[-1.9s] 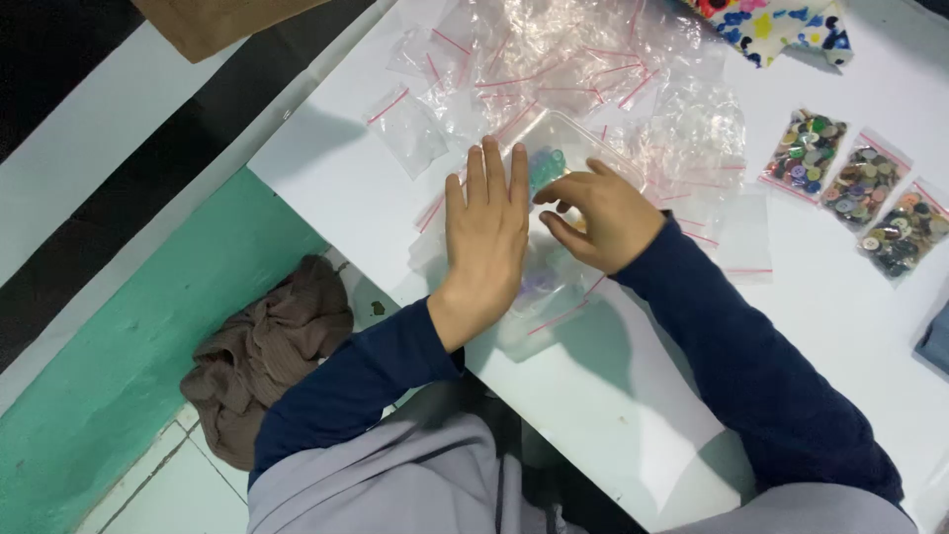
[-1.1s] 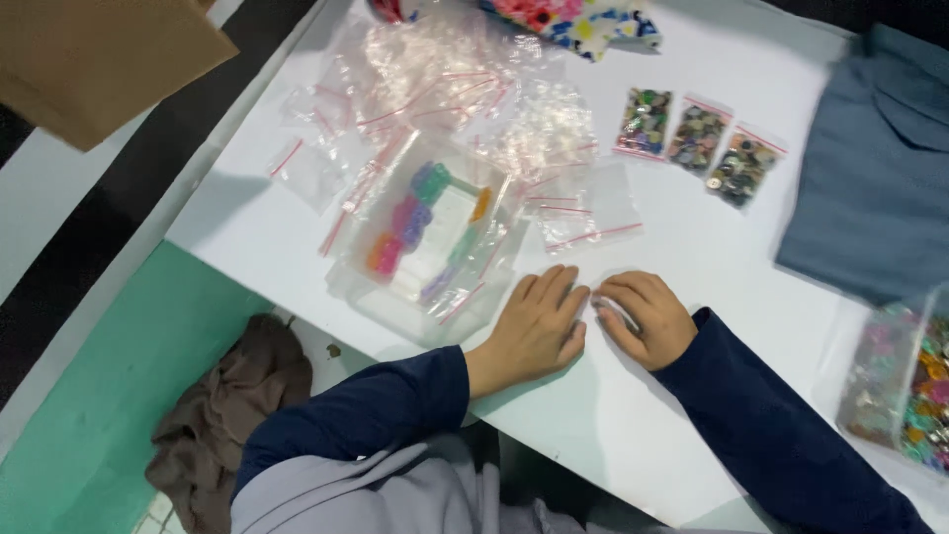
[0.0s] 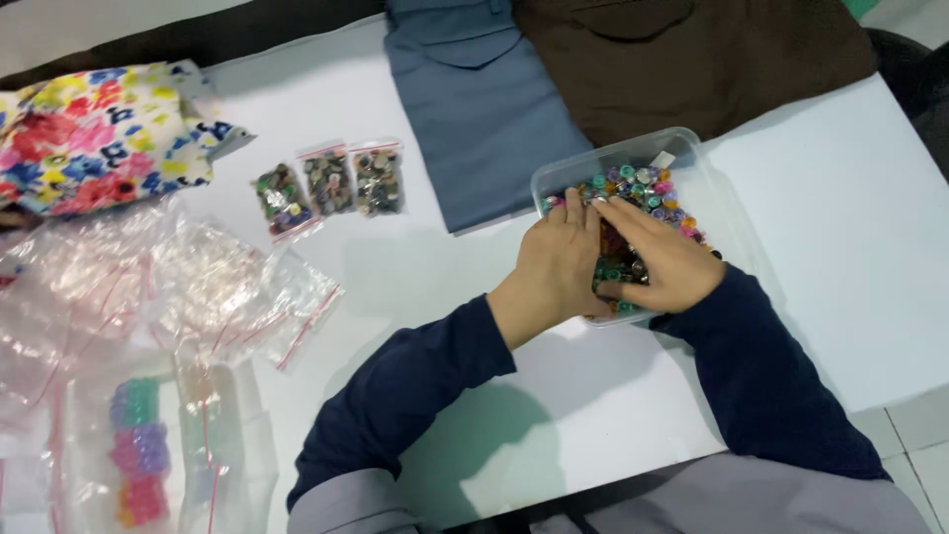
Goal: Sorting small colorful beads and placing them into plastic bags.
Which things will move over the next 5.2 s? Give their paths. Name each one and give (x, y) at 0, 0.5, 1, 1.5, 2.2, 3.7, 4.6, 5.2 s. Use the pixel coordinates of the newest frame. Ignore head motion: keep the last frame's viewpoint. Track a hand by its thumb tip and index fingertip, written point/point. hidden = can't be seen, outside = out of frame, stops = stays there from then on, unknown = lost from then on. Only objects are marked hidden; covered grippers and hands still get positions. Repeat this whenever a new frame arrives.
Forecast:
left hand: (607, 316)/(589, 207) (580, 234)/(582, 211) (603, 200)/(610, 159) (608, 191)/(620, 169) (604, 187)/(616, 167) (558, 239)/(536, 215) (581, 253)/(589, 230) (575, 237)/(577, 226)
right hand: (598, 291)/(596, 204) (610, 245)/(595, 192) (657, 192)/(629, 167) (661, 215)/(627, 161) (649, 204)/(624, 182) (610, 202)/(633, 201) (615, 241)/(603, 214) (605, 216)/(608, 198)

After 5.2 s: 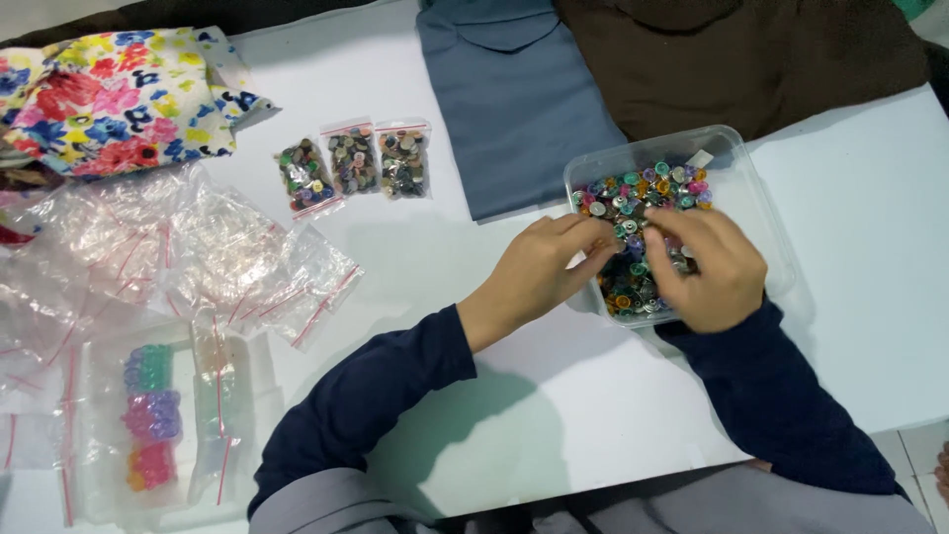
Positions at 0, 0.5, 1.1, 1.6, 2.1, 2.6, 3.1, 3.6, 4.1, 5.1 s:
orange bead: hidden hidden (511, 267) (536, 261) (532, 264) stops
left hand: (607, 249)/(612, 238) (505, 273)/(485, 269) (477, 284)/(464, 283) (485, 280)/(472, 274) (489, 281)/(481, 274) (495, 283)/(489, 273) (503, 276)/(489, 260) (658, 243)/(652, 210) (655, 258)/(652, 194) (660, 214)/(675, 185)
right hand: (640, 230)/(645, 211) (510, 329)/(508, 317) (507, 274)/(506, 265) (527, 267)/(535, 256) (518, 273)/(528, 258) (521, 272)/(524, 258) (520, 278)/(524, 254) (692, 191)/(682, 172) (681, 242)/(666, 179) (706, 187)/(675, 168)

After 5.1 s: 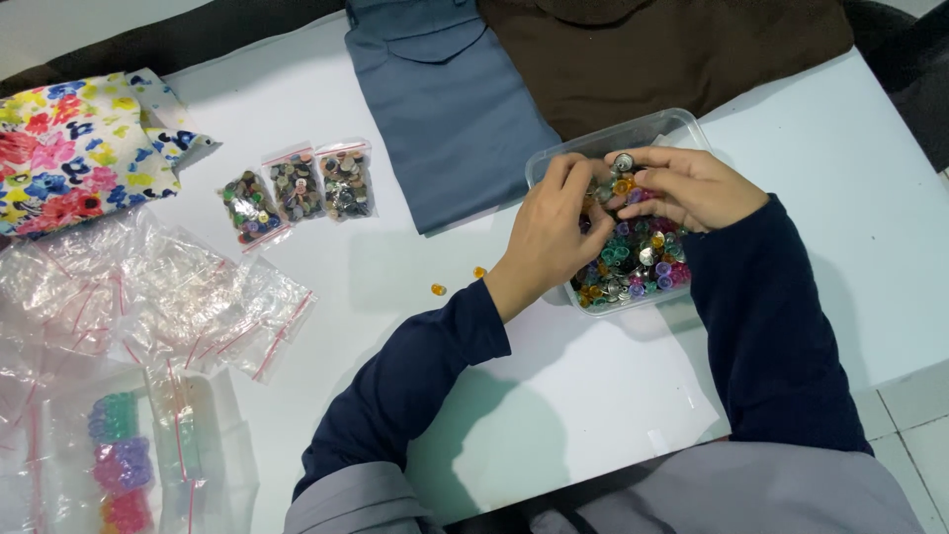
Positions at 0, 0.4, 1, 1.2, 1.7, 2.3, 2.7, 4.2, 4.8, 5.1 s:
orange bead: (437, 289) (437, 289) (437, 289) (437, 289) (437, 289) (437, 289) (437, 289) (418, 294) stops
orange bead: hidden hidden hidden hidden hidden (429, 294) (401, 301) hidden hidden hidden
orange bead: (624, 185) (622, 189) (624, 185) (630, 181) (572, 236) (502, 303) (456, 292) (450, 278) stops
left hand: (596, 208)/(605, 178) (607, 200)/(614, 183) (607, 192)/(599, 179) (595, 193)/(597, 180) (581, 199)/(583, 190) (435, 299)/(431, 279) (408, 309)/(407, 294) (415, 306)/(407, 293) (416, 306)/(411, 294) (423, 310)/(409, 294)
right hand: (638, 176)/(610, 160) (638, 185)/(608, 155) (629, 194)/(611, 139) (625, 195)/(608, 144) (603, 182)/(597, 165) (491, 315)/(481, 304) (454, 300)/(447, 289) (446, 288)/(445, 275) (450, 289)/(457, 278) (448, 291)/(452, 270)

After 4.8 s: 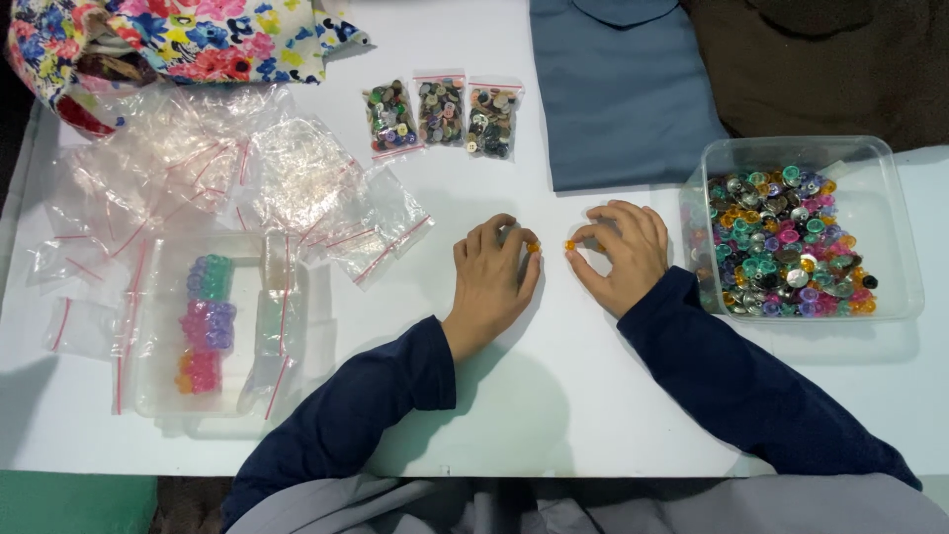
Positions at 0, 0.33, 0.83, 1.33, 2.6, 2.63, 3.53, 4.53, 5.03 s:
orange bead: hidden hidden hidden hidden hidden hidden hidden (713, 220) (540, 275)
left hand: (538, 256)/(532, 245) (545, 262)/(531, 244) (713, 257)/(730, 213) (731, 290)/(747, 215) (770, 223)/(779, 200) (768, 224)/(778, 201) (766, 240)/(756, 230) (715, 236)/(732, 205) (536, 277)/(536, 261)
right hand: (569, 252)/(578, 243) (569, 253)/(580, 234) (771, 252)/(770, 237) (753, 275)/(761, 192) (791, 235)/(796, 185) (792, 235)/(796, 186) (788, 226)/(785, 207) (775, 259)/(769, 255) (595, 277)/(596, 268)

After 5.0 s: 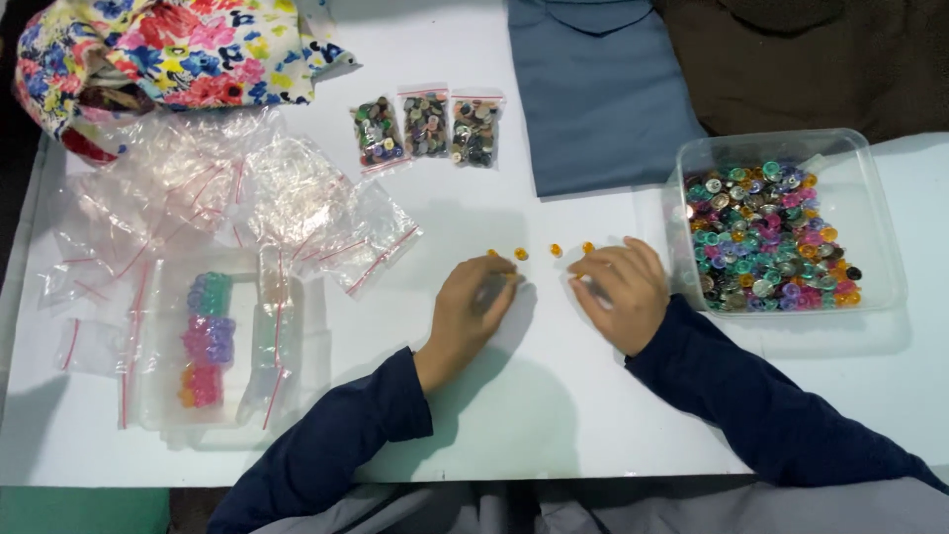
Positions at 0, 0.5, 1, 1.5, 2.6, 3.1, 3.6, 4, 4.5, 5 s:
orange bead: (517, 277) (558, 275) (562, 272) (564, 265) stops
orange bead: (584, 277) (598, 265) (596, 263) (595, 261) hidden (597, 255) stops
left hand: (514, 280)/(513, 264) (563, 285)/(559, 276) (564, 283)/(558, 235) (561, 274)/(565, 247) (709, 249)/(718, 204) (718, 277)/(718, 202) (706, 232)/(716, 213) (729, 231)/(745, 190) (733, 226)/(766, 167) (764, 213)/(770, 197)
right hand: (574, 278)/(574, 268) (590, 269)/(599, 246) (601, 267)/(583, 238) (596, 265)/(579, 241) (788, 233)/(774, 210) (734, 251)/(734, 191) (753, 232)/(746, 191) (799, 196)/(771, 171) (781, 210)/(771, 173) (784, 201)/(761, 178)

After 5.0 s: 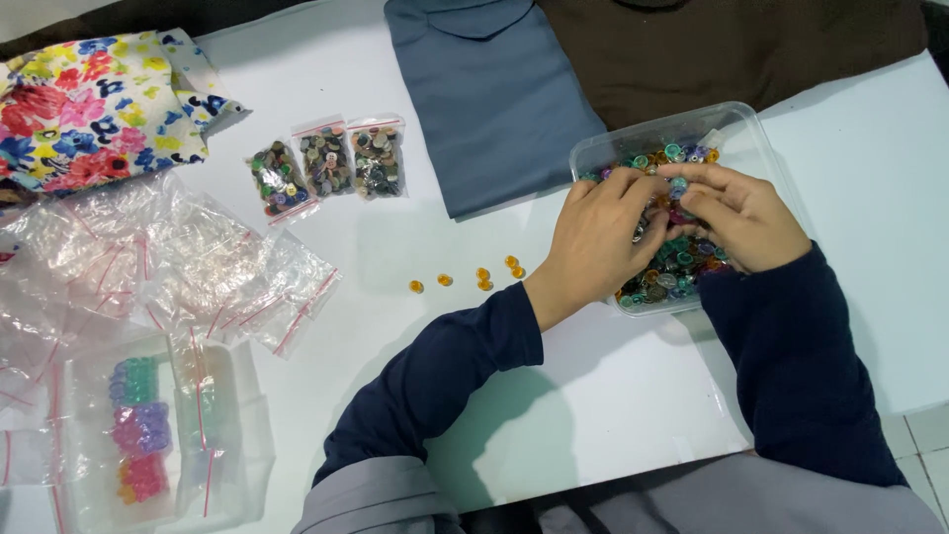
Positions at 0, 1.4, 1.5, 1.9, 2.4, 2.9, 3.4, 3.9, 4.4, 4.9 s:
orange bead: hidden (608, 216) (581, 220) hidden hidden hidden hidden hidden hidden (422, 312)
orange bead: hidden (726, 224) (717, 237) hidden hidden hidden hidden (450, 290) (449, 294) (451, 302)
left hand: (660, 211)/(664, 194) (620, 226)/(611, 215) (583, 233)/(574, 224) (424, 310)/(427, 297) (413, 316)/(407, 294) (410, 306)/(412, 286) (413, 304)/(420, 296) (415, 318)/(428, 301) (432, 315)/(433, 298) (600, 262)/(603, 216)
right hand: (682, 192)/(659, 170) (718, 184)/(686, 156) (711, 199)/(681, 166) (502, 363)/(492, 351) (449, 306)/(442, 295) (452, 302)/(439, 289) (462, 298)/(454, 290) (468, 301)/(453, 288) (464, 301)/(443, 270) (618, 246)/(630, 194)

